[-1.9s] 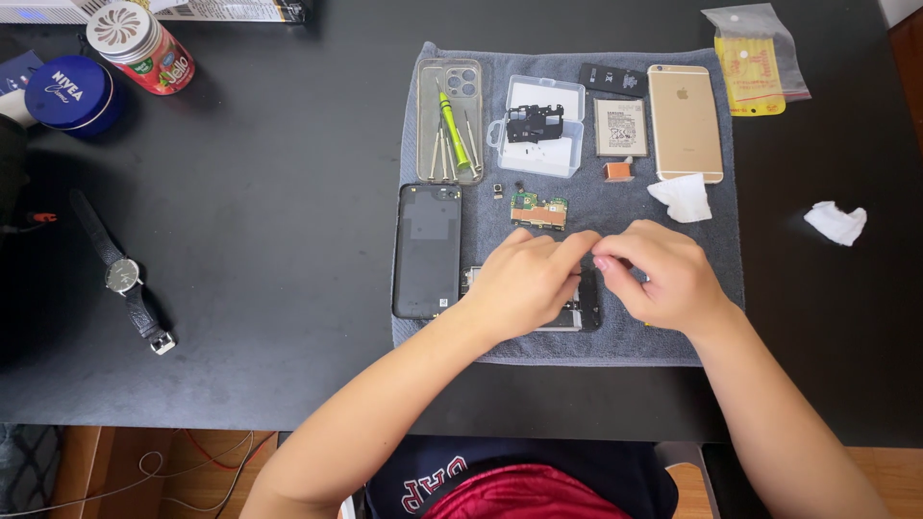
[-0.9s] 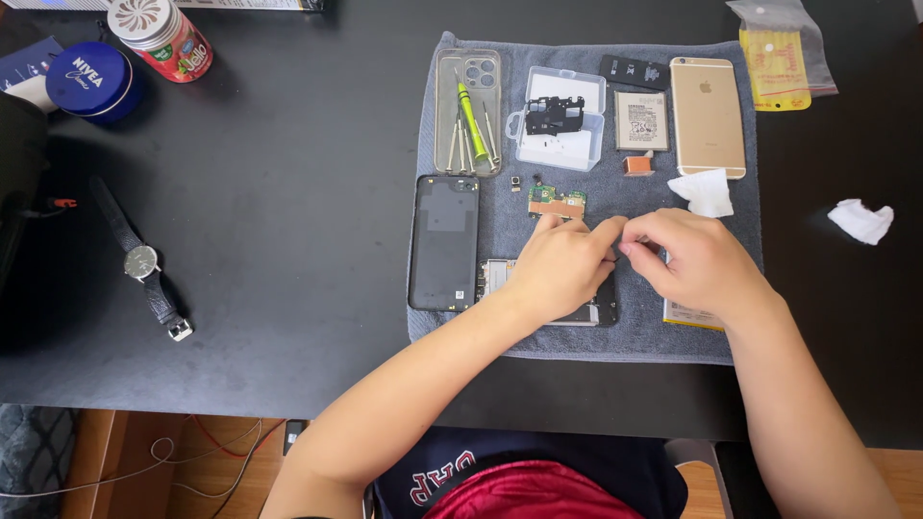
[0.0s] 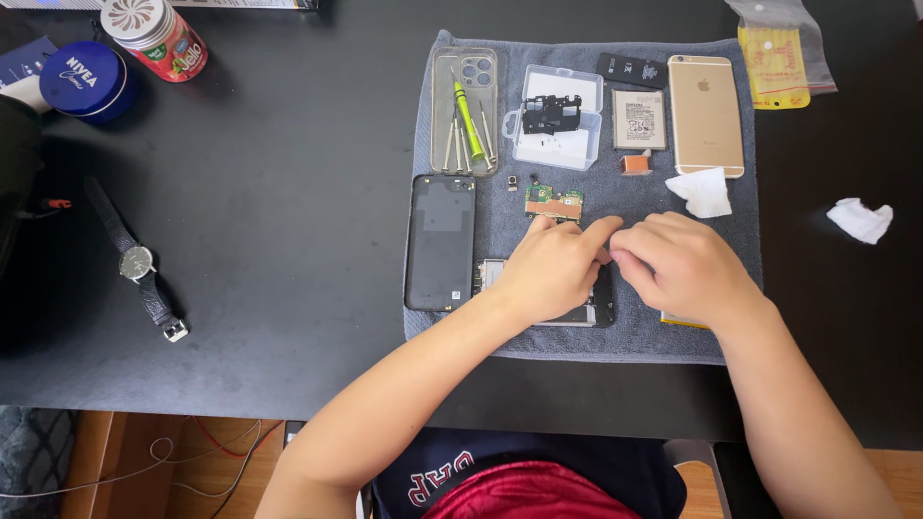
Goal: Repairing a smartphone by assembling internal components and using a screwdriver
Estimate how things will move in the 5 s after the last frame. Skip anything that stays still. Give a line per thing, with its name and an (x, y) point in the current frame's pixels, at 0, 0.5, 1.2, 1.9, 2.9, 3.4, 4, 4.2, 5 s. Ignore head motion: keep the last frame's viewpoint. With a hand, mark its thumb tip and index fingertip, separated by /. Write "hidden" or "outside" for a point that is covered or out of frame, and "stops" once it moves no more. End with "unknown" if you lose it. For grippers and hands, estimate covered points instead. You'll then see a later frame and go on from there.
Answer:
left hand: (588, 258)/(615, 230) (569, 236)/(584, 222) (553, 253)/(555, 250) (560, 261)/(562, 257) (560, 261)/(561, 258) (560, 261)/(561, 257) (560, 261)/(561, 259) (561, 262)/(560, 259) (555, 263)/(552, 262)
right hand: (623, 246)/(628, 257) (624, 243)/(620, 247) (618, 241)/(610, 240) stops

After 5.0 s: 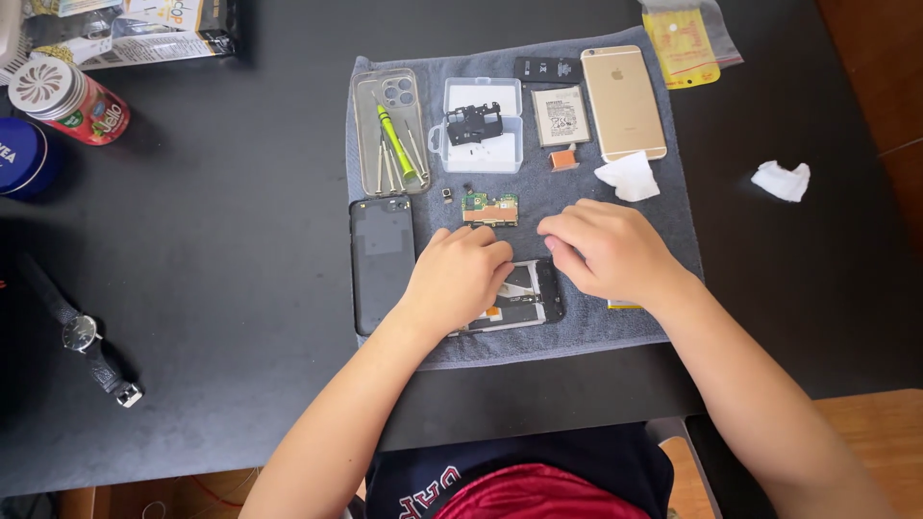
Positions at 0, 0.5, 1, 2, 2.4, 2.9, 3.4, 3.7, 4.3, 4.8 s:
left hand: (503, 266)/(501, 265) (503, 265)/(504, 262) (504, 264)/(506, 262) (505, 263)/(505, 262) (505, 263)/(506, 261) (505, 264)/(506, 262) (508, 258)/(506, 258) (505, 224)/(500, 227) (459, 133)/(474, 144) (469, 131)/(475, 142)
right hand: (550, 236)/(543, 235) (553, 233)/(543, 230) (555, 232)/(542, 231) (554, 231)/(543, 232) (556, 230)/(541, 230) (554, 230)/(541, 231) (573, 204)/(567, 199) (580, 195)/(571, 190) (596, 199)/(582, 181) (589, 204)/(575, 189)

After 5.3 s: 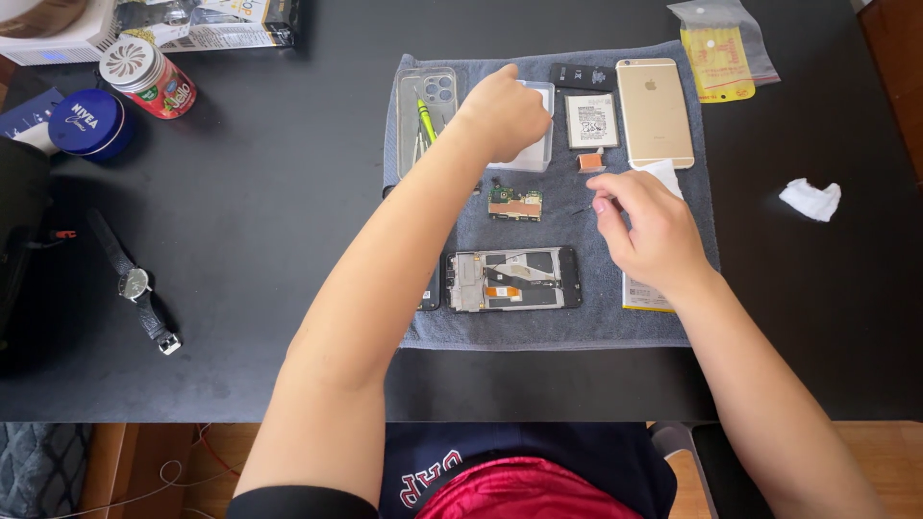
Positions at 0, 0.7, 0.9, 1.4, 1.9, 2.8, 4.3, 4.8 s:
clear plastic hinged box: (534, 144) (534, 144) (534, 144) (534, 144) (534, 144) (534, 144) (510, 155) (519, 164)
left hand: (512, 128)/(516, 139) (508, 126)/(509, 139) (510, 124)/(513, 140) (514, 135)/(519, 131) (507, 137)/(513, 137) (510, 134)/(517, 152) (497, 124)/(502, 141) (522, 156)/(520, 161)

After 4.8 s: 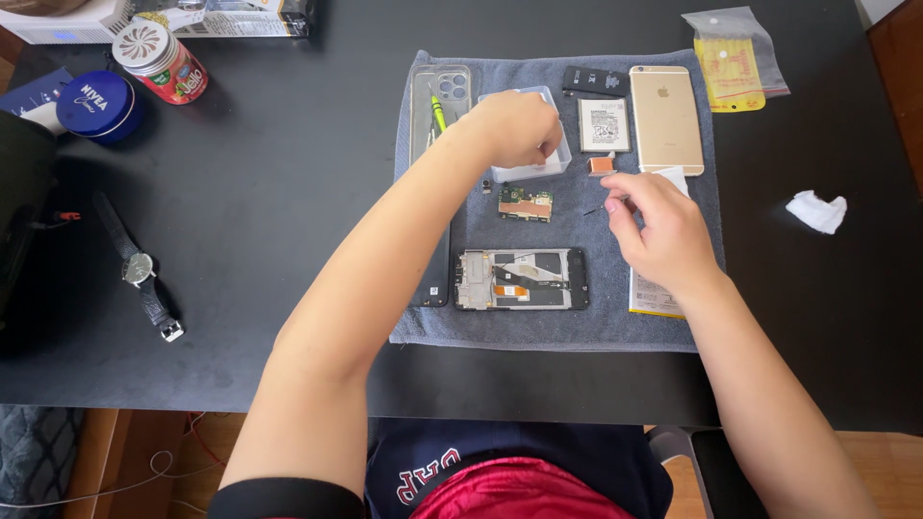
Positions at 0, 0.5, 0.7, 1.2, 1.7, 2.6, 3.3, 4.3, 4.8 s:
green and copper circuit board: (525, 203) (525, 203) (525, 203) (525, 203) (525, 203) (536, 205) (537, 201) (551, 211) (551, 211)
clear plastic hinged box: (537, 163) (542, 165) (543, 162) (559, 130) stops
left hand: (534, 157)/(532, 161) (531, 147)/(537, 162) (531, 139)/(542, 158) (503, 149)/(503, 162) (497, 188)/(502, 189) (497, 186)/(501, 191) (495, 178)/(493, 183) (510, 180)/(506, 188) (521, 129)/(529, 132)
right hand: (616, 202)/(606, 185) (617, 201)/(608, 182) (617, 201)/(609, 182) (615, 203)/(605, 183) (614, 210)/(601, 209) (563, 226)/(554, 195) (565, 218)/(554, 188) (593, 217)/(583, 170) (662, 191)/(634, 155)

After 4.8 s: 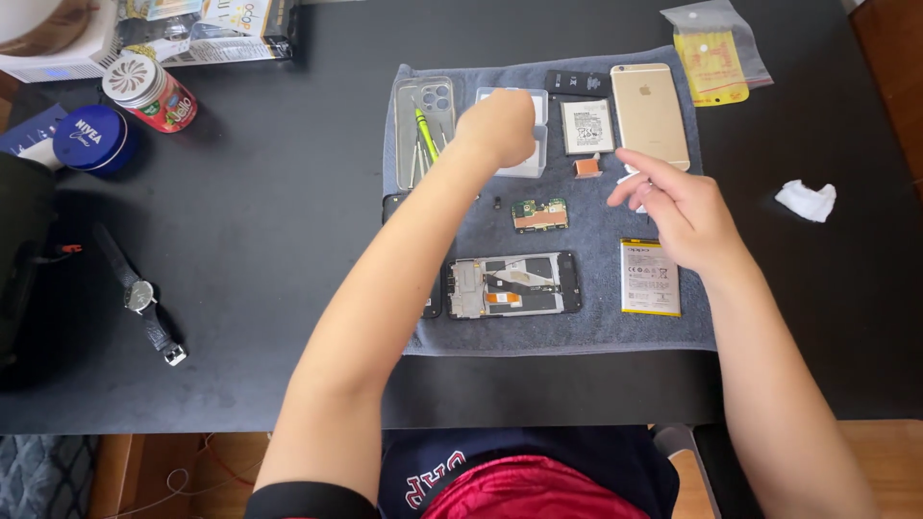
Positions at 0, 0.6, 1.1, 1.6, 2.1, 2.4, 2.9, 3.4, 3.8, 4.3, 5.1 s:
left hand: (507, 136)/(516, 138) (523, 144)/(520, 140) (509, 140)/(517, 136) (508, 141)/(517, 139) (512, 141)/(523, 137) (506, 138)/(513, 132) (506, 144)/(516, 142) (516, 148)/(526, 146) (523, 141)/(516, 130) (532, 242)/(535, 240) (555, 250)/(549, 241)
right hand: (647, 191)/(618, 157) (662, 178)/(639, 148) (667, 180)/(642, 146) (663, 179)/(640, 147) (666, 178)/(641, 147) (667, 175)/(644, 144) (668, 176)/(646, 144) (668, 176)/(648, 143) (666, 172)/(647, 142) (632, 190)/(612, 164) (614, 211)/(589, 190)

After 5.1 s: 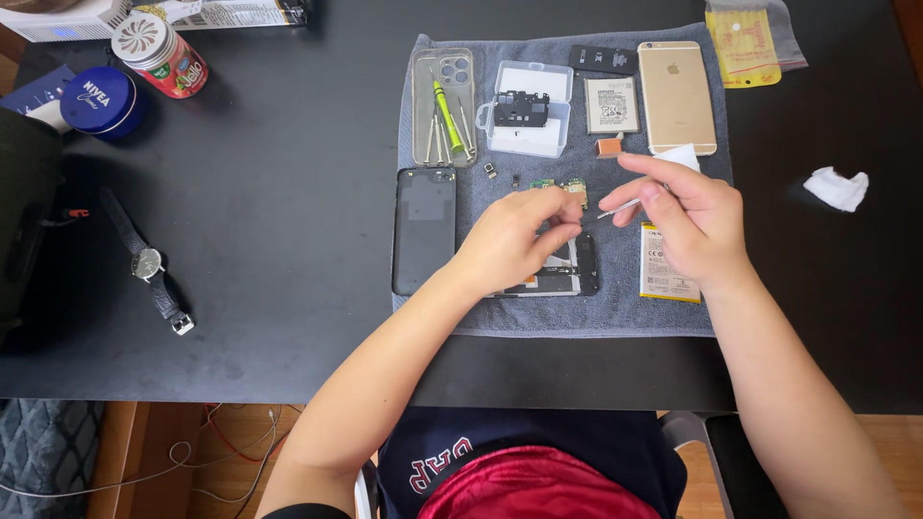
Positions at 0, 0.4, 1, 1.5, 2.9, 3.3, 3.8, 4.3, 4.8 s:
thin silver screwdriver: (625, 206) (629, 205) (613, 266) hidden hidden hidden hidden hidden hidden
left hand: (579, 230)/(574, 221) (575, 231)/(574, 233) (589, 286)/(596, 260) (584, 286)/(588, 270) (531, 314)/(532, 236) stops
right hand: (645, 190)/(619, 167) (650, 181)/(630, 166) (616, 257)/(611, 260) (607, 270)/(609, 284) (597, 274)/(586, 277) (594, 270)/(586, 279) (586, 267)/(585, 277) (585, 268)/(587, 277) (584, 273)/(579, 273)

